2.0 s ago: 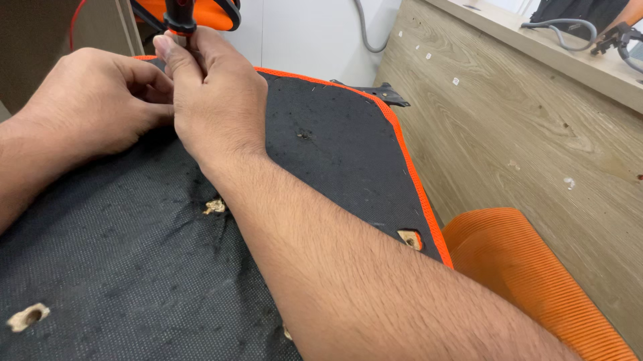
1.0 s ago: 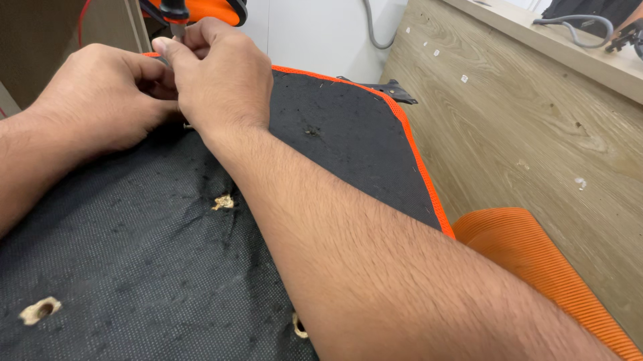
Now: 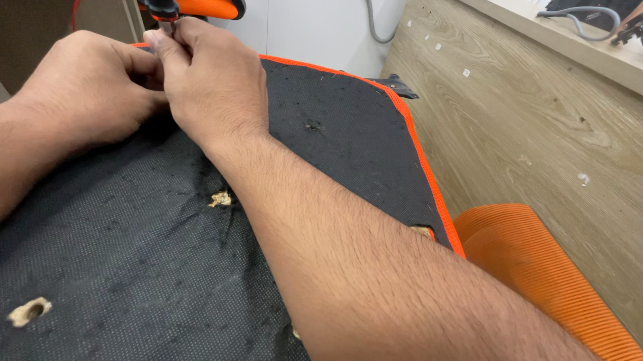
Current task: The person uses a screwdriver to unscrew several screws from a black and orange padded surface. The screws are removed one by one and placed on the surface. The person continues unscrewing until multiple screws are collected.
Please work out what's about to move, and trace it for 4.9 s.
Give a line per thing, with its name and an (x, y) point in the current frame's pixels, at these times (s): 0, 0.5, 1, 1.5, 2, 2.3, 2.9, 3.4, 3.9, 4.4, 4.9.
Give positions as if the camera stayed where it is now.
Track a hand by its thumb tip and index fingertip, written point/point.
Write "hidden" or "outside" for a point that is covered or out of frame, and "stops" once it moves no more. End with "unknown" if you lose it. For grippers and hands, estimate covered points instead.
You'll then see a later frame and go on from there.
screwdriver with black and orange handle: (167, 27) (178, 27) (175, 26) (176, 31) (193, 30) (183, 30) (191, 30) (179, 29) (185, 33) (195, 31) (193, 31)
left hand: (168, 99)/(163, 87) (174, 99)/(173, 88) (176, 98)/(172, 88) (171, 101)/(161, 95) (173, 99)/(174, 85) (172, 95)/(174, 78) (173, 98)/(174, 81) (174, 97)/(179, 81) (181, 111)/(173, 104) (180, 103)/(179, 92) (177, 107)/(176, 93)
right hand: (150, 32)/(166, 58) (159, 37)/(174, 66) (157, 35)/(177, 60) (161, 40)/(176, 63) (180, 38)/(180, 55) (173, 42)/(178, 61) (181, 42)/(183, 57) (172, 41)/(179, 56) (173, 43)/(191, 53) (180, 43)/(194, 50) (179, 36)/(185, 51)

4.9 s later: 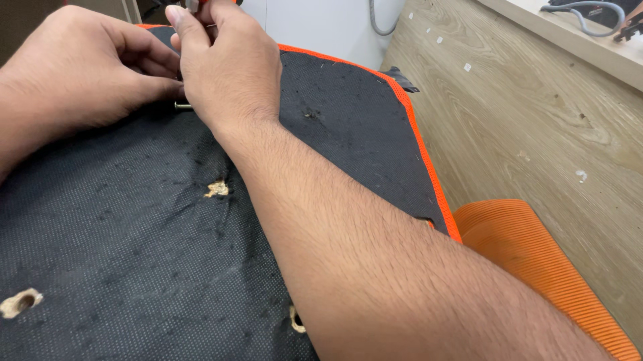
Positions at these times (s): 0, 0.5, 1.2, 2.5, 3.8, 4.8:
screwdriver with black and orange handle: (192, 6) (233, 9) (191, 7) (183, 1) (197, 5) (188, 11)
small metal fastener: hidden (164, 65) (183, 83) hidden hidden hidden
left hand: (173, 88)/(172, 74) (162, 75)/(160, 59) (175, 87)/(167, 76) (175, 81)/(173, 70) (182, 81)/(178, 72) (180, 82)/(174, 75)
right hand: (177, 11)/(183, 29) outside/(212, 10) (176, 13)/(180, 27) (167, 9)/(185, 37) (184, 7)/(185, 24) (177, 18)/(190, 38)

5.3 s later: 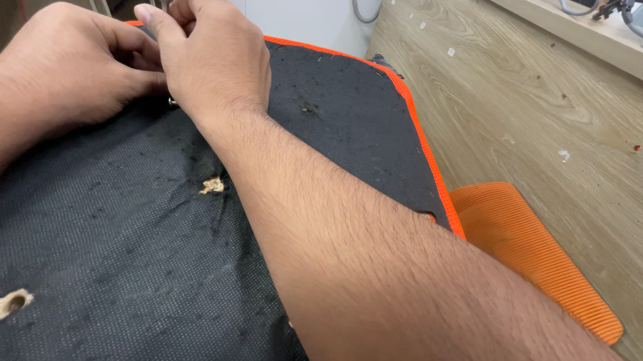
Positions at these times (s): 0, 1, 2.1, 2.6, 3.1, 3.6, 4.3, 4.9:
left hand: (167, 78)/(155, 74) (167, 81)/(153, 76) (161, 73)/(151, 80) (164, 73)/(163, 73) (166, 64)/(165, 66) (163, 71)/(163, 68) (159, 72)/(161, 69) (165, 73)/(161, 71)
right hand: (147, 16)/(171, 38) (147, 22)/(167, 36) (143, 22)/(164, 43) (154, 20)/(181, 45) (154, 9)/(163, 35) (146, 12)/(159, 20) (152, 8)/(161, 22) (150, 16)/(176, 35)

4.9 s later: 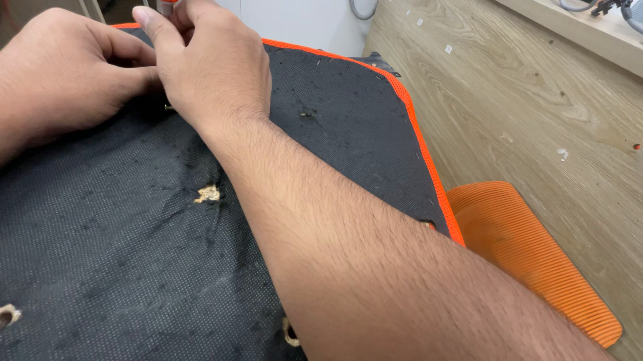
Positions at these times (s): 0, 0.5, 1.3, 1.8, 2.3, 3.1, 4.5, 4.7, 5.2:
screwdriver with black and orange handle: (167, 8) (165, 8) (164, 11) (172, 11) (163, 10) (168, 11) (171, 18) (178, 17) (176, 22)
left hand: (160, 75)/(156, 73) (158, 73)/(156, 71) (162, 76)/(158, 76) (165, 68)/(156, 73) (162, 66)/(165, 69) (166, 68)/(160, 64) (166, 88)/(153, 70) (163, 79)/(153, 71) (165, 83)/(157, 76)
right hand: (144, 17)/(171, 37) (147, 15)/(161, 33) (140, 27)/(173, 53) (146, 19)/(172, 47) (147, 12)/(156, 42) (147, 18)/(173, 47) (155, 35)/(176, 51) (158, 31)/(173, 52) (147, 36)/(181, 60)

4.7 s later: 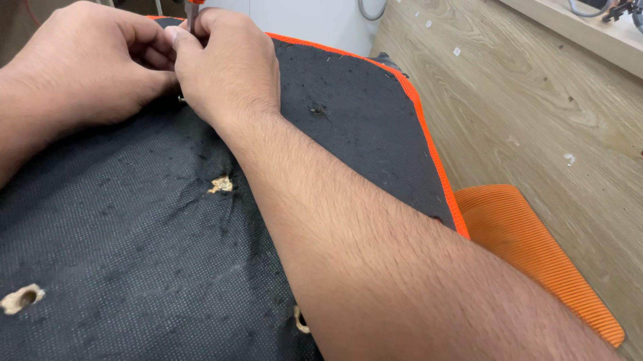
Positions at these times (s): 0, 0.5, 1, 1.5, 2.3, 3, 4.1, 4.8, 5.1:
left hand: (175, 74)/(166, 67) (177, 78)/(169, 72) (179, 81)/(166, 81) (180, 80)/(173, 74) (176, 82)/(168, 78) (183, 50)/(195, 40) (190, 47)/(195, 49) (184, 46)/(178, 43) (186, 47)/(187, 45)
right hand: (172, 28)/(186, 48) (162, 32)/(194, 56) (181, 1)/(186, 45) outside/(186, 50) (174, 5)/(185, 45) (164, 2)/(172, 36) (171, 0)/(179, 45) outside/(179, 28) outside/(176, 36)

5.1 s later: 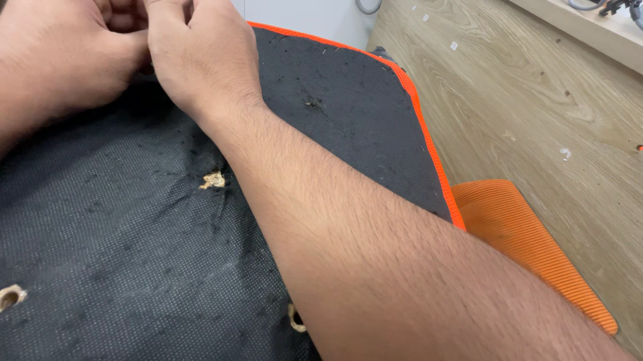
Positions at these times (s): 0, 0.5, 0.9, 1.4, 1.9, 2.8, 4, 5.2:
screwdriver with black and orange handle: hidden hidden hidden hidden hidden hidden (166, 4) outside
left hand: (173, 35)/(175, 33) (170, 33)/(167, 36) (172, 46)/(177, 31) (169, 36)/(170, 26) (169, 61)/(174, 42) (166, 71)/(154, 62) (163, 34)/(176, 38) (148, 30)/(147, 32)
right hand: outside/(163, 23) outside/(162, 22) outside/(162, 18) (147, 1)/(172, 9) (156, 2)/(174, 12) (156, 16)/(170, 16) (157, 18)/(162, 19) (142, 7)/(153, 6)

